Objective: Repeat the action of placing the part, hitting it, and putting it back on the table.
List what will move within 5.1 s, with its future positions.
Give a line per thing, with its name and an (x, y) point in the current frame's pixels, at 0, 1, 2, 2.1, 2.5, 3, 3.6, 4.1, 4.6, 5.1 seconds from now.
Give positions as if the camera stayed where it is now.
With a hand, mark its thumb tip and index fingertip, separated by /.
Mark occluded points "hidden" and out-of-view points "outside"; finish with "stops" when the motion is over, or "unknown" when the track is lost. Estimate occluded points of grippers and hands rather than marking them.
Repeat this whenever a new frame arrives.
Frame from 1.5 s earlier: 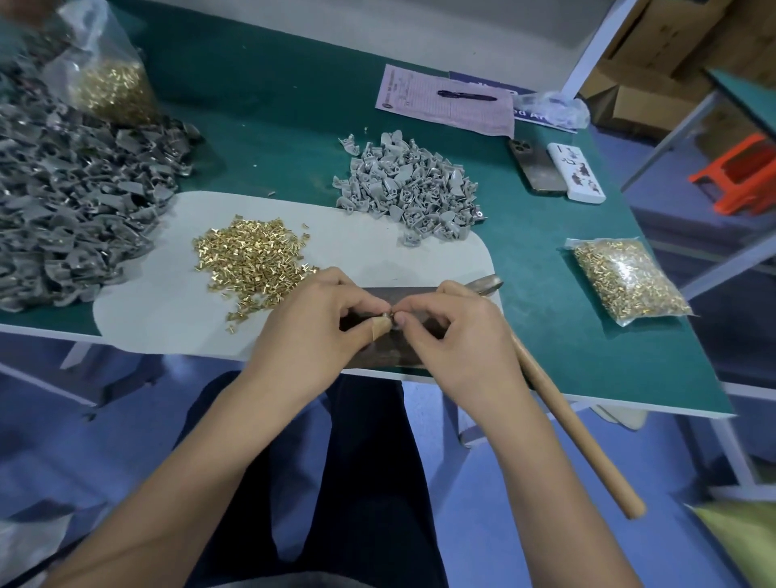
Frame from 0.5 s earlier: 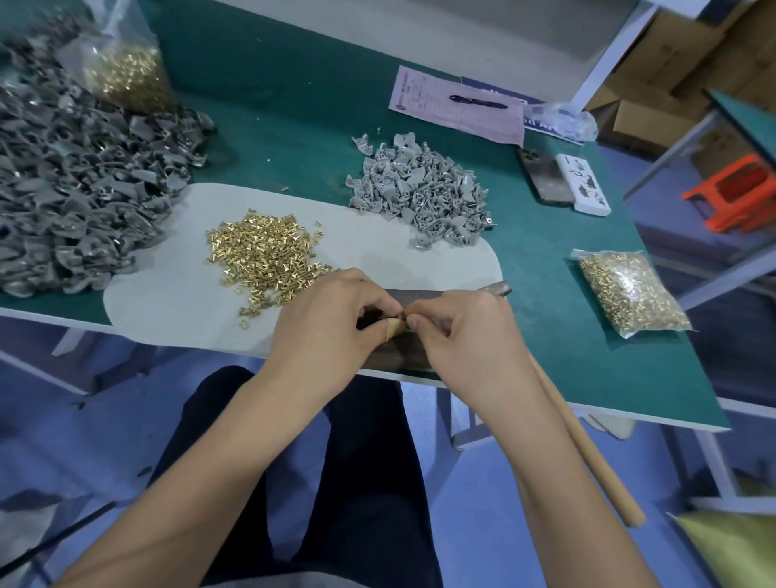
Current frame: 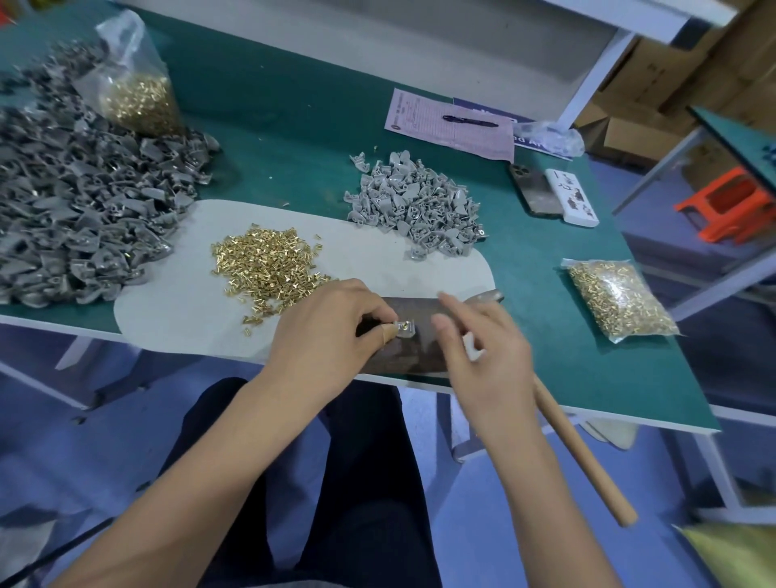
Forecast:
wooden-handled hammer: (555, 412) (510, 345) (478, 355) (489, 354) (506, 351) (521, 390) stops
small gray plastic part: (405, 329) (405, 329) (400, 333) (406, 331) (404, 330) (326, 280) (70, 248) (92, 229) hidden hidden
left hand: (397, 324)/(394, 322) (400, 318)/(396, 313) (400, 316)/(397, 306) (399, 315)/(395, 308) (399, 316)/(397, 309) (318, 286)/(322, 279) (62, 259)/(65, 254) (65, 241)/(71, 226) (313, 301)/(309, 279) (326, 294)/(319, 285)
right hand: (443, 316)/(440, 298) (476, 319)/(513, 371) (453, 339)/(500, 382) (461, 337)/(505, 380) (501, 344)/(497, 335) (338, 285)/(326, 273) (87, 251)/(74, 255) (118, 219)/(111, 225) (337, 273)/(329, 276) (334, 271)/(324, 273)

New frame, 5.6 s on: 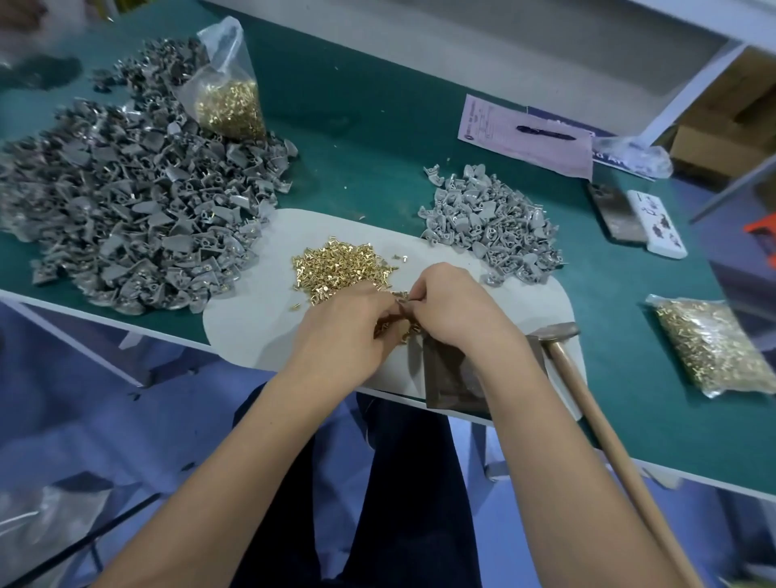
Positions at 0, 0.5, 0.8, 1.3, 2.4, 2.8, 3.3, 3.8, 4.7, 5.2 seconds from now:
wooden-handled hammer: (612, 445) (612, 445) (612, 445) (612, 445) (612, 445) (612, 445) (612, 445) (612, 445) (636, 476) (623, 372)
small gray plastic part: hidden hidden hidden hidden (481, 348) (468, 357) (459, 359) (458, 358) (465, 360) (466, 362)
left hand: (405, 321)/(399, 316) (392, 315)/(391, 308) (443, 297)/(448, 290) (508, 285)/(500, 277) (480, 348)/(453, 353) (464, 357)/(464, 356) (455, 360)/(461, 357) (453, 360)/(461, 359) (455, 356)/(458, 360) (454, 352)/(455, 358)
right hand: (408, 305)/(417, 310) (416, 282)/(429, 300) (494, 274)/(488, 289) (542, 296)/(528, 287) (495, 333)/(495, 343) (496, 347)/(489, 346) (469, 357)/(462, 358) (469, 358)/(456, 363) (558, 346)/(549, 333) (619, 341)/(602, 356)

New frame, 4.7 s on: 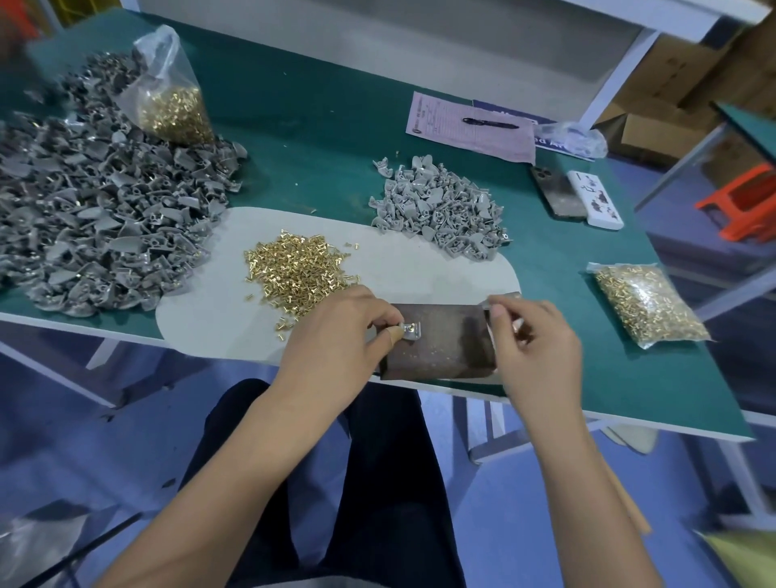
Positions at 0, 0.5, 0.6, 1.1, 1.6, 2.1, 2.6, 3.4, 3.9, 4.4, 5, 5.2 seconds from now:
wooden-handled hammer: (570, 418) (556, 328) (548, 330) (525, 338) (514, 340) (512, 344) (588, 409) (563, 407) stops
small gray plastic part: (410, 330) (410, 331) (410, 330) (411, 330) (411, 332) (410, 333) (411, 333) (328, 303) (269, 292) (216, 288) (216, 280) (216, 280)
left hand: (401, 326)/(403, 330) (399, 323)/(401, 328) (401, 324)/(401, 328) (402, 325)/(401, 332) (405, 321)/(402, 330) (406, 323)/(402, 329) (403, 323)/(404, 324) (318, 312)/(325, 308) (253, 295)/(254, 290) (207, 303)/(203, 282) (313, 335)/(299, 303) (295, 335)/(274, 304)
right hand: (497, 310)/(489, 299) (549, 299)/(540, 317) (532, 294)/(516, 309) (486, 296)/(473, 285) (479, 305)/(472, 282) (480, 310)/(474, 284) (529, 340)/(517, 312) (338, 305)/(330, 303) (287, 287)/(275, 283) (233, 309)/(227, 297) (366, 280)/(353, 275) (376, 293)/(360, 286)

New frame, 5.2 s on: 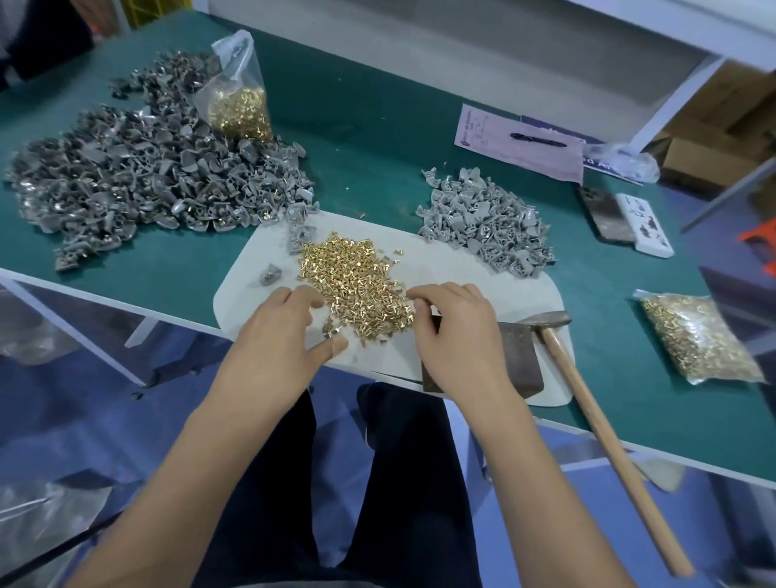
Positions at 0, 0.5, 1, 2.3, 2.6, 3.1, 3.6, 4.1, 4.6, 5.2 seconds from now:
wooden-handled hammer: (606, 436) (606, 436) (606, 436) (606, 436) (606, 436) (606, 436) (606, 436) (606, 436) (606, 436) (642, 426)
small gray plastic part: hidden hidden hidden hidden (465, 272) (479, 357) (475, 356) (470, 352) (471, 354) (479, 357)
left hand: (343, 336)/(325, 304) (350, 320)/(345, 320) (369, 312)/(368, 315) (429, 234)/(428, 224) (470, 279)/(481, 269) (470, 352)/(473, 347) (471, 353)/(475, 349) (468, 354)/(469, 347) stops
right hand: (425, 302)/(409, 294) (421, 300)/(407, 294) (430, 298)/(416, 291) (485, 287)/(486, 291) (495, 291)/(499, 288) (511, 343)/(511, 341) (483, 350)/(477, 355) (480, 349)/(468, 352) (479, 352)/(468, 353) (603, 357)/(592, 367)

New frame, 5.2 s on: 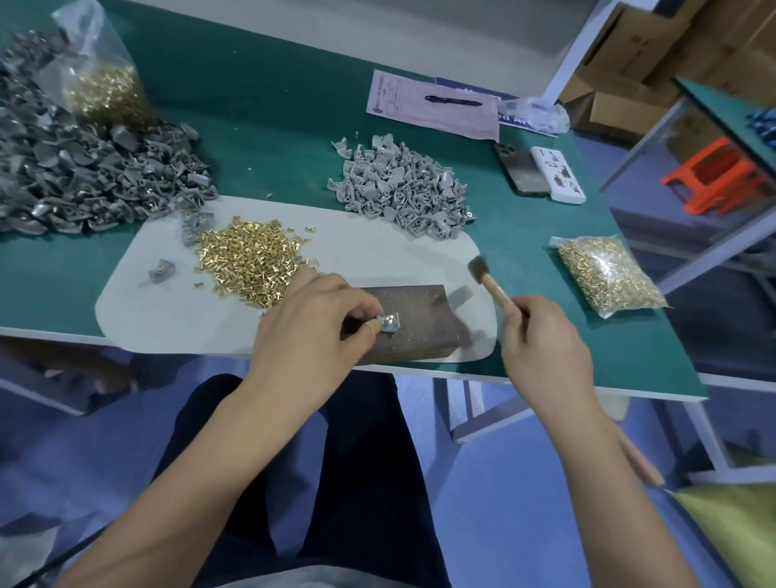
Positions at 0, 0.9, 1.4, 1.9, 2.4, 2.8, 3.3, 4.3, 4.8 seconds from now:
wooden-handled hammer: (552, 364) (517, 352) (510, 361) (495, 365) (491, 369) (502, 362) (545, 374) (530, 373) (530, 373)
small gray plastic part: (389, 323) (392, 324) (391, 324) (391, 325) (387, 328) (390, 326) (390, 326) (241, 298) (161, 286)
left hand: (378, 321)/(378, 317) (386, 317)/(384, 314) (386, 318)/(384, 312) (385, 318)/(384, 310) (384, 316)/(383, 311) (384, 316)/(382, 312) (382, 316)/(382, 314) (224, 303)/(223, 301) (147, 297)/(152, 287)
right hand: (514, 305)/(508, 316) (476, 315)/(460, 296) (476, 326)/(458, 306) (464, 330)/(451, 305) (463, 331)/(452, 309) (470, 325)/(461, 303) (490, 321)/(481, 291) (255, 294)/(246, 291) (167, 281)/(158, 275)

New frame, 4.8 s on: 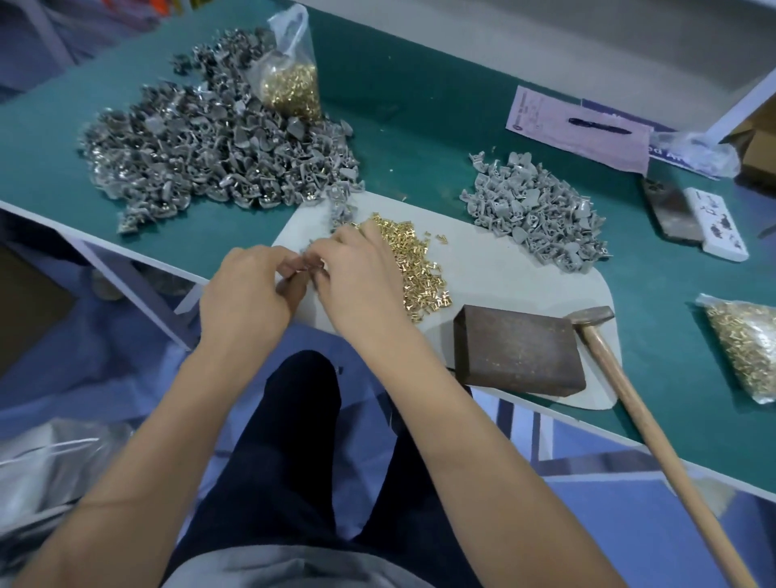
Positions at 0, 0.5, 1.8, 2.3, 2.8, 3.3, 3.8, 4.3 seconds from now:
small gray plastic part: (304, 263) (299, 245) (305, 232) stops
left hand: (298, 272)/(302, 264) (302, 273)/(305, 257) (393, 290)/(394, 275) (449, 272)/(444, 269) (557, 280)/(558, 276) (555, 248)/(555, 239) (554, 245)/(550, 238) (528, 167)/(508, 148)
right hand: (318, 262)/(310, 254) (319, 255)/(295, 237) (414, 256)/(413, 248) (457, 254)/(459, 247) (575, 272)/(574, 282) (578, 280)/(570, 284) (575, 274)/(566, 285) (571, 181)/(569, 196)

